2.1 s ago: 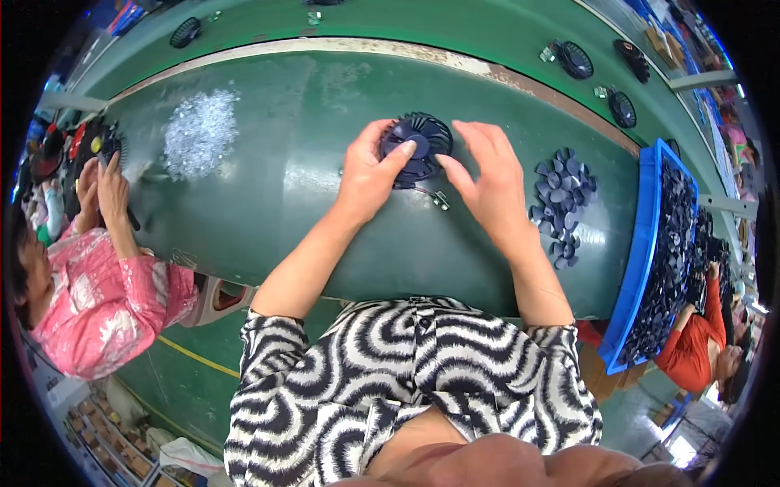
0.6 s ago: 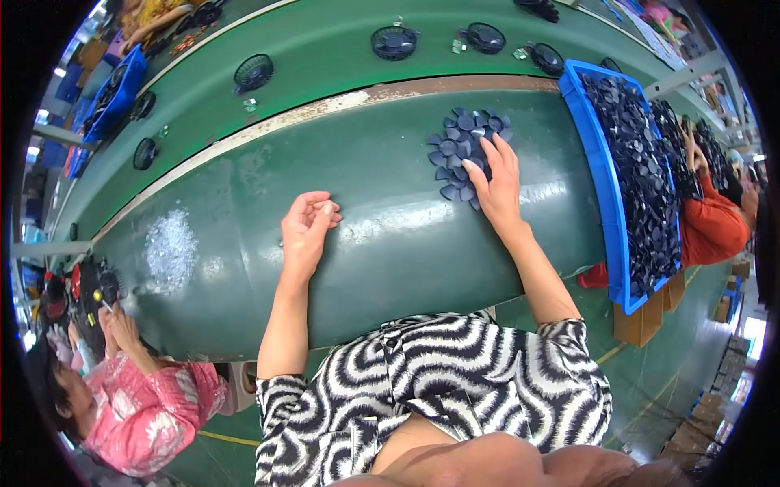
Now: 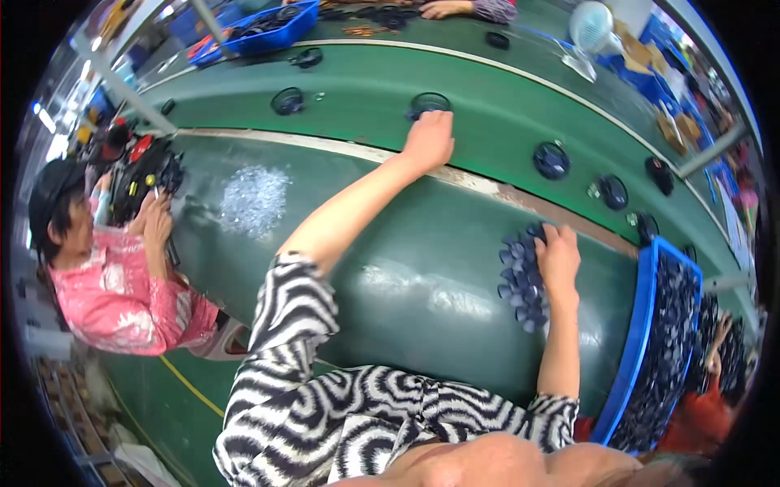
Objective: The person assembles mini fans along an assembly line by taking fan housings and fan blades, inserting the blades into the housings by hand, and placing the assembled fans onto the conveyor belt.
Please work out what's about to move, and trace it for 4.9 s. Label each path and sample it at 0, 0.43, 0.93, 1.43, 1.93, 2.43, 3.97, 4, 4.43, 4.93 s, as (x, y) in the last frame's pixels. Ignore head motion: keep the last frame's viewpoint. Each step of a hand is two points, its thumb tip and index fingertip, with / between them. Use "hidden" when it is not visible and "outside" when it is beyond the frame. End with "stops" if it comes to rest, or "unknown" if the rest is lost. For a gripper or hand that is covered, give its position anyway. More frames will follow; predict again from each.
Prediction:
dark round fan housing: (429, 110) (446, 175) (410, 265) (417, 236) (418, 247) (427, 263) (412, 252) (413, 256) (424, 250) (552, 145)
navy fan blade: (537, 235) (545, 232) (508, 256) (412, 243) (414, 245) (427, 262) (411, 251) (413, 255) (424, 250) (552, 145)
left hand: (448, 141)/(448, 122) (445, 205)/(452, 197) (407, 240)/(401, 232) (412, 218)/(422, 229) (427, 249)/(427, 243) (432, 259)/(429, 249) (422, 244)/(420, 231) (423, 246)/(420, 232) (427, 246)/(424, 228) (416, 239)/(415, 222)
right hand: (540, 243)/(548, 228) (547, 240)/(558, 226) (507, 249)/(516, 234) (435, 267)/(442, 242) (443, 259)/(454, 230) (431, 268)/(442, 259) (445, 254)/(456, 226) (443, 256)/(455, 228) (436, 255)/(449, 242) (504, 255)/(512, 227)

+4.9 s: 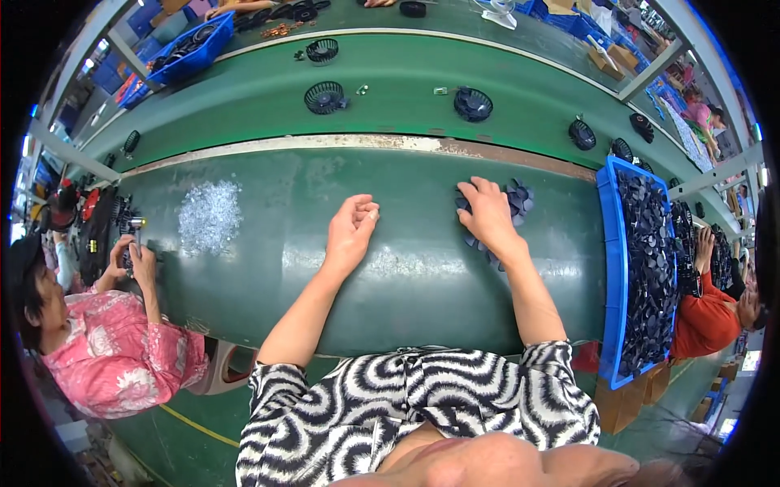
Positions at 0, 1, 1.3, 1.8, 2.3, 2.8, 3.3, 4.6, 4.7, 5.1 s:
dark round fan housing: (324, 97) (373, 190) (370, 211) (370, 211) (370, 211) (379, 214) (366, 209) (389, 232) (387, 227) (521, 144)
dark round fan housing: (322, 50) (322, 50) (322, 50) (361, 64) (310, 172) (307, 179) (307, 179) (307, 179) (307, 179) (322, 209)
navy fan blade: (469, 201) (427, 206) (423, 208) (420, 204) (427, 217) (428, 255) (419, 258) (388, 231) (386, 226) (521, 144)
left hand: (375, 214)/(370, 198) (377, 196)/(377, 182) (365, 80)/(359, 62) (367, 87)/(368, 86) (338, 187)/(329, 168) (364, 195)/(358, 196) (354, 196)/(366, 202) (394, 227)/(395, 223) (378, 217)/(371, 208) (356, 218)/(348, 199)
right hand: (465, 209)/(465, 181) (436, 221)/(438, 208) (437, 225)/(438, 213) (430, 226)/(432, 213) (428, 220)/(429, 208) (440, 260)/(438, 234) (433, 273)/(433, 250) (399, 235)/(410, 224) (399, 220)/(409, 212) (490, 203)/(493, 182)

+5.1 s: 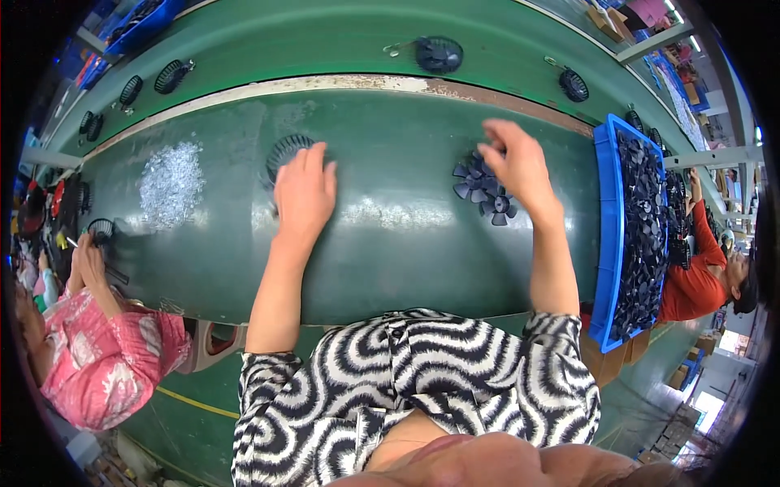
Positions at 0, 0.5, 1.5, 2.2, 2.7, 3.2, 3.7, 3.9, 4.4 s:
dark round fan housing: (291, 162) (337, 182) stops
navy fan blade: hidden (488, 154) (354, 115) (364, 115) (367, 118) (372, 112) stops
left hand: (330, 169)/(321, 148) (315, 154)/(313, 143) (487, 285)/(493, 264) (507, 290)/(508, 280) (519, 289)/(520, 274) (521, 258)/(517, 251) (521, 264)/(516, 253) (520, 277)/(519, 267) (514, 296)/(508, 287)
right hand: (484, 152)/(488, 129) (480, 160)/(482, 142) (348, 124)/(356, 113) (363, 122)/(370, 108) (369, 118)/(372, 105) (372, 113)/(375, 99) stops

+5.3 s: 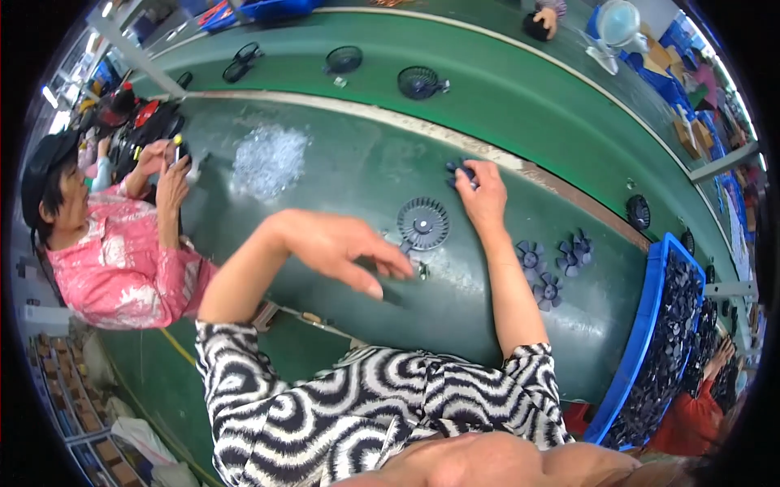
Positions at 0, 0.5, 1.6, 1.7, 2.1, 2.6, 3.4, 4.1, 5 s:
dark round fan housing: (423, 224) (422, 229) (441, 213) (436, 214) (434, 213) (438, 222) (435, 215) (438, 228) (629, 179)
dark round fan housing: (418, 83) (418, 83) (418, 83) (418, 83) (418, 83) (418, 83) (418, 83) (418, 83) (542, 131)
navy fan blade: (461, 174) (454, 177) (445, 216) (441, 214) (437, 212) (442, 222) (437, 216) (438, 229) (629, 179)
left hand: (383, 295)/(405, 274) (418, 216)/(409, 204) (423, 196)/(437, 203) (429, 205)/(436, 205) (427, 206)/(428, 199) (433, 216)/(433, 207) (424, 209)/(423, 199) (431, 221)/(426, 208) (424, 216)/(425, 207)
right hand: (460, 175)/(468, 167) (458, 181)/(467, 170) (432, 228)/(434, 208) (431, 225)/(434, 204) (451, 216)/(464, 188) (436, 238)/(438, 210) (443, 222)/(457, 201) (437, 233)/(445, 226) (539, 139)/(542, 119)

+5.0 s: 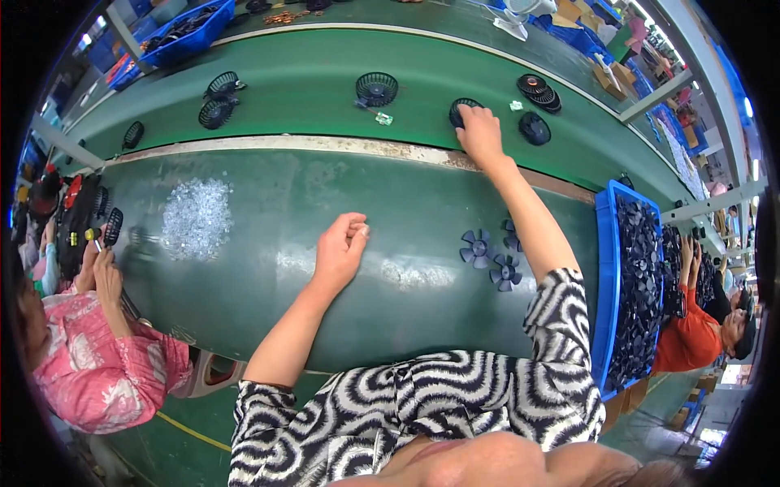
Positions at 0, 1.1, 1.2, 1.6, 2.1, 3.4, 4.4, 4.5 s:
dark round fan housing: (467, 114) (294, 229) stops
dark round fan housing: (377, 89) (390, 189) (389, 218) (414, 277) (416, 272) (424, 256) (424, 218) (422, 220)
navy fan blade: (478, 248) (478, 248) (478, 248) (475, 249) (469, 247) (469, 243) (470, 265) (467, 266)
left hand: (363, 231)/(362, 220) (337, 201)/(365, 206) (343, 202)/(372, 209) (374, 234)/(377, 226) (429, 272)/(448, 261) (400, 207)/(398, 200) (420, 219)/(420, 225) (415, 218)/(417, 226)
right hand: (463, 121)/(463, 100) (388, 234)/(368, 205) (394, 254)/(375, 231) (463, 268)/(469, 242) (485, 244)/(488, 235) (472, 250)/(473, 240) (473, 280)/(469, 257) (470, 281)/(467, 258)

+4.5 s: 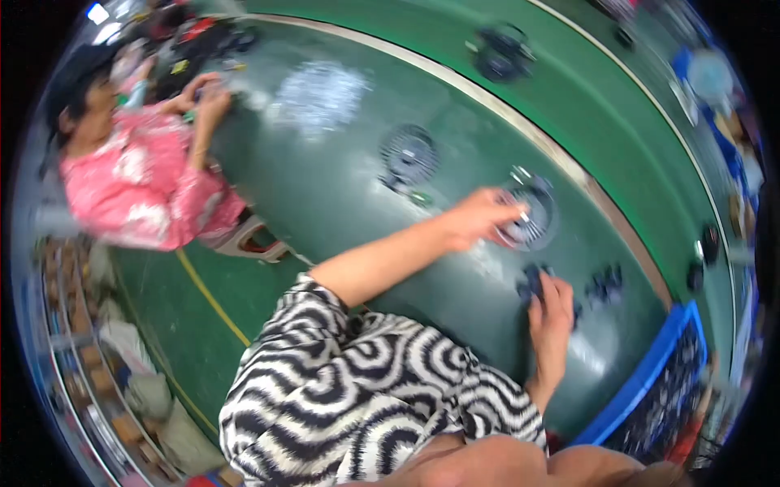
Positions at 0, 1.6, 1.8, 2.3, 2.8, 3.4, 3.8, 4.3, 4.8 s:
dark round fan housing: (525, 217) (499, 237) (524, 202) (629, 191) stops
dark round fan housing: (498, 62) (498, 62) (498, 62) (498, 62) (568, 126) (469, 259) (462, 258) (523, 250) (528, 253)
dark round fan housing: (506, 39) (506, 39) (506, 39) (506, 39) (554, 77) (506, 168) stops
navy fan blade: (535, 284) (498, 234) (524, 202) (629, 192) stops
navy fan blade: hidden hidden hidden hidden (594, 289) (552, 286) (546, 287) (553, 286) (521, 246)
navy fan blade: hidden hidden hidden hidden (613, 275) (586, 273) stops
left hand: (526, 209)/(522, 217) (525, 236)/(519, 222) (516, 210)/(516, 193) (569, 192)/(578, 168) (555, 95)/(558, 91) (481, 238)/(498, 232) (473, 234)/(479, 227) (520, 217)/(523, 230) (522, 247)/(525, 240)
right hand: (536, 298)/(546, 276) (520, 245)/(527, 239) (556, 222)/(562, 218) (579, 284)/(599, 269) (590, 281)/(598, 268) (548, 294)/(556, 284) (541, 301)/(548, 289) (542, 296)/(565, 282) (520, 269)/(544, 249)

